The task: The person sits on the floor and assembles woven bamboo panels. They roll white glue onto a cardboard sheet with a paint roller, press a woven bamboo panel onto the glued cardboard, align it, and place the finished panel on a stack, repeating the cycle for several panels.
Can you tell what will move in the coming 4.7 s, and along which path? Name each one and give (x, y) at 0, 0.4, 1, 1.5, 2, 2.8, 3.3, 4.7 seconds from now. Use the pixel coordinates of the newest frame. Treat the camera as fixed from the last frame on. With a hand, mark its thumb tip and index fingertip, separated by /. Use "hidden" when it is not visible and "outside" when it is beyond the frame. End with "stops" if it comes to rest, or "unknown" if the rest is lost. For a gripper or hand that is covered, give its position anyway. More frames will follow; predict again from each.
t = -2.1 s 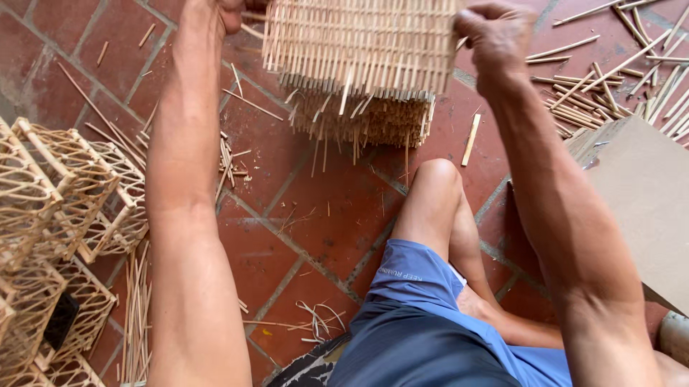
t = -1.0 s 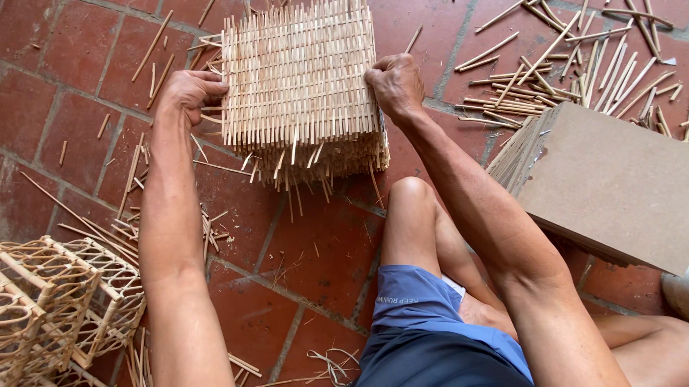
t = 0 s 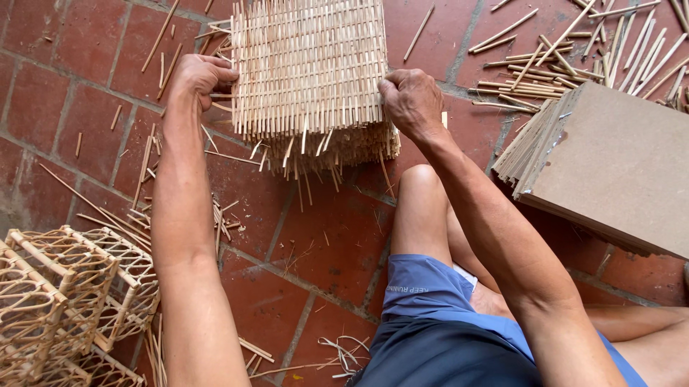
left hand: (233, 76)/(232, 67) (237, 73)/(236, 64) (260, 56)/(268, 61) (294, 99)/(260, 88) (504, 165)/(514, 148) (596, 286)/(658, 254) (593, 289)/(665, 261) (529, 216)/(513, 192)
right hand: (384, 81)/(384, 93) (350, 62)/(352, 53) (349, 68)/(348, 70) (440, 159)/(450, 128) outside outside outside outside

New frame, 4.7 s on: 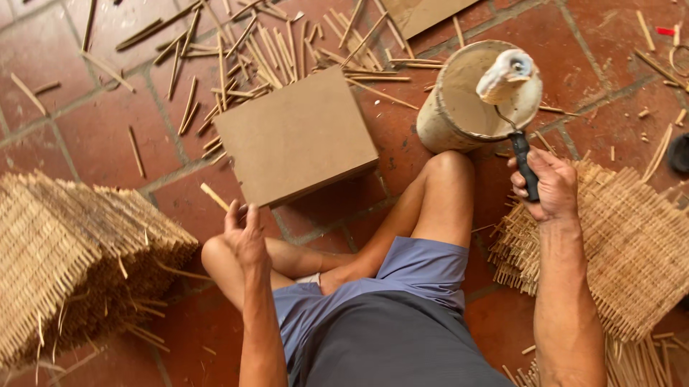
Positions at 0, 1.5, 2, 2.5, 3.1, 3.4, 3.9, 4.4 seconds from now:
paint roller with black handle: (511, 120) (298, 100) (350, 64) (362, 47) (300, 58) (365, 60) (358, 99) (292, 149)
left hand: (253, 204)/(238, 198) (258, 190)/(235, 189) (258, 189)/(235, 188) (256, 190)/(236, 188) (258, 191)/(237, 189) (260, 192)/(239, 190) (260, 194)/(239, 192) (243, 200)/(232, 197)
right hand: (535, 151)/(521, 147) (324, 95)/(311, 76) (372, 67)/(365, 49) (376, 48)/(369, 31) (322, 50)/(312, 39) (383, 62)/(374, 48) (380, 93)/(367, 81) (321, 138)/(310, 129)

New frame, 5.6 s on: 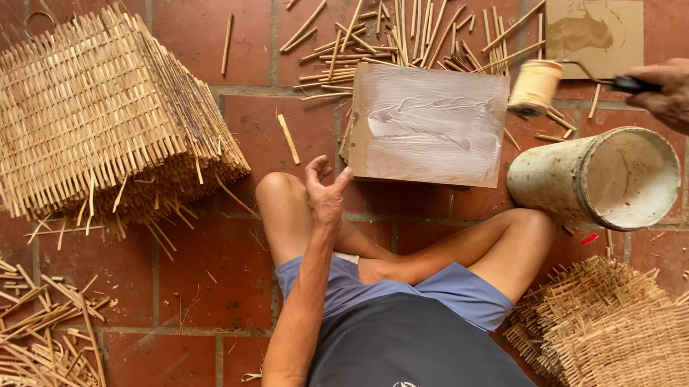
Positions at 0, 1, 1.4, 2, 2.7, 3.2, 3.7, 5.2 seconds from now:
paint roller with black handle: (578, 77) (565, 86) (465, 90) (575, 126) (366, 115) (565, 150) (384, 144) (627, 183)
left hand: (349, 171)/(326, 158) (350, 174)/(327, 159) (350, 169)/(328, 156) (348, 174)/(326, 161) (329, 186)/(324, 179) (340, 198)/(349, 198) (343, 197)/(352, 204) (354, 206)/(355, 215)
right hand: (597, 97)/(602, 81) (601, 104)/(598, 87) (503, 107)/(503, 92) (616, 143)/(615, 122) (407, 131)/(401, 111) (595, 169)/(594, 154) (424, 156)/(419, 139) (607, 234)/(629, 216)

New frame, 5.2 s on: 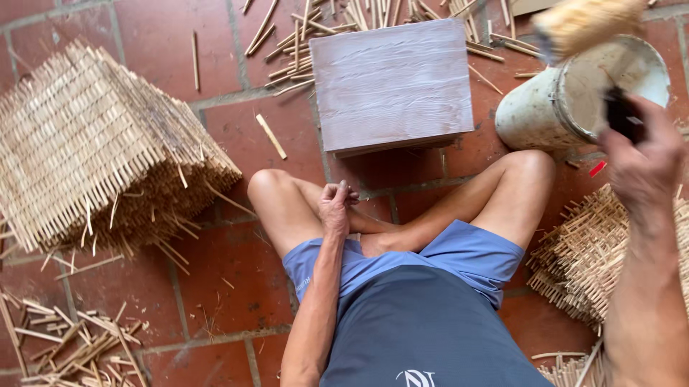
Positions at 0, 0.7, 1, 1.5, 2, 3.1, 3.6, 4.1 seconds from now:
paint roller with black handle: (605, 70) (598, 175) stops
woven bamboo panel: (614, 263) (614, 263) (605, 286) (587, 277) (604, 283) (479, 168) (351, 107) (351, 104)
left hand: (341, 172)/(345, 181) (339, 190)/(349, 190) (395, 213)/(395, 209) (608, 324)/(638, 312) (577, 313)/(611, 307) (403, 188)/(403, 173) (309, 120)/(307, 111) (317, 112)/(315, 104)
right hand: (596, 129)/(614, 103) (576, 234)/(602, 222) (686, 355)/outside outside outside (620, 208)/(627, 194) (461, 101)/(471, 92) (463, 94)/(466, 88)

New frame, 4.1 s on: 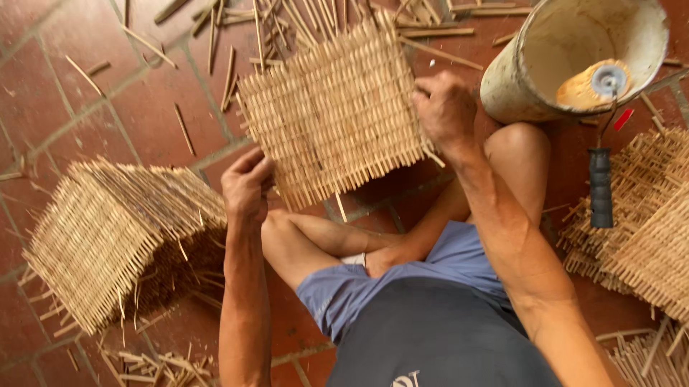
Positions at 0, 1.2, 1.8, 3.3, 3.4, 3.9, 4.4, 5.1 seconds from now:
woven bamboo panel: (334, 113) (342, 100) (332, 109) (332, 146) (333, 143) (335, 143) (343, 134) (342, 167)
left hand: (269, 157)/(267, 148) (284, 133)/(282, 125) (282, 151)/(275, 138) (273, 180)/(269, 173) (273, 180)/(268, 173) (272, 180)/(265, 173) (279, 173)/(269, 164) (272, 204)/(265, 191)
right hand: (413, 91)/(416, 83) (438, 64)/(432, 53) (426, 79)/(426, 73) (435, 145)/(431, 137) (431, 157)/(430, 148) (425, 164)/(424, 154) (434, 153)/(434, 140) (431, 198)/(426, 188)

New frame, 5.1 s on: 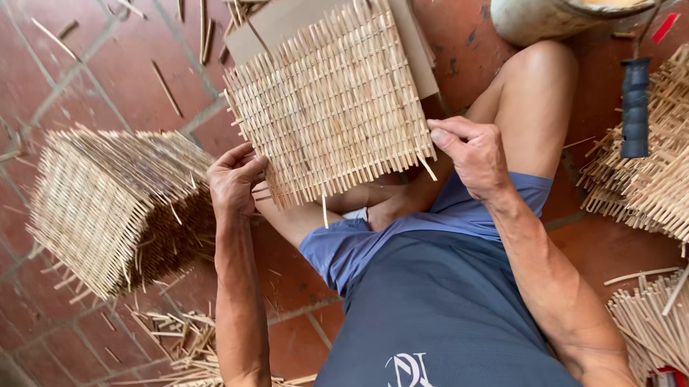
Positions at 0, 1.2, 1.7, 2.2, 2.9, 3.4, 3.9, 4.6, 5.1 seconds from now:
woven bamboo panel: (328, 105) (362, 79) (336, 109) (330, 107) (340, 100) (327, 95) (158, 112) (97, 159) (57, 124)
left hand: (262, 157)/(253, 144) (279, 146)/(280, 140) (274, 159)/(270, 154) (272, 158)/(268, 154) (273, 153)/(269, 146) (254, 145)/(253, 138) outside (26, 260)/(5, 253) (56, 253)/(35, 246)
right hand: (433, 134)/(428, 124) (445, 106)/(453, 105) (432, 128)/(436, 121) (425, 128)/(430, 120) (434, 123)/(442, 111) (445, 109)/(445, 93) outside (286, 17)/outside (320, 9)/outside

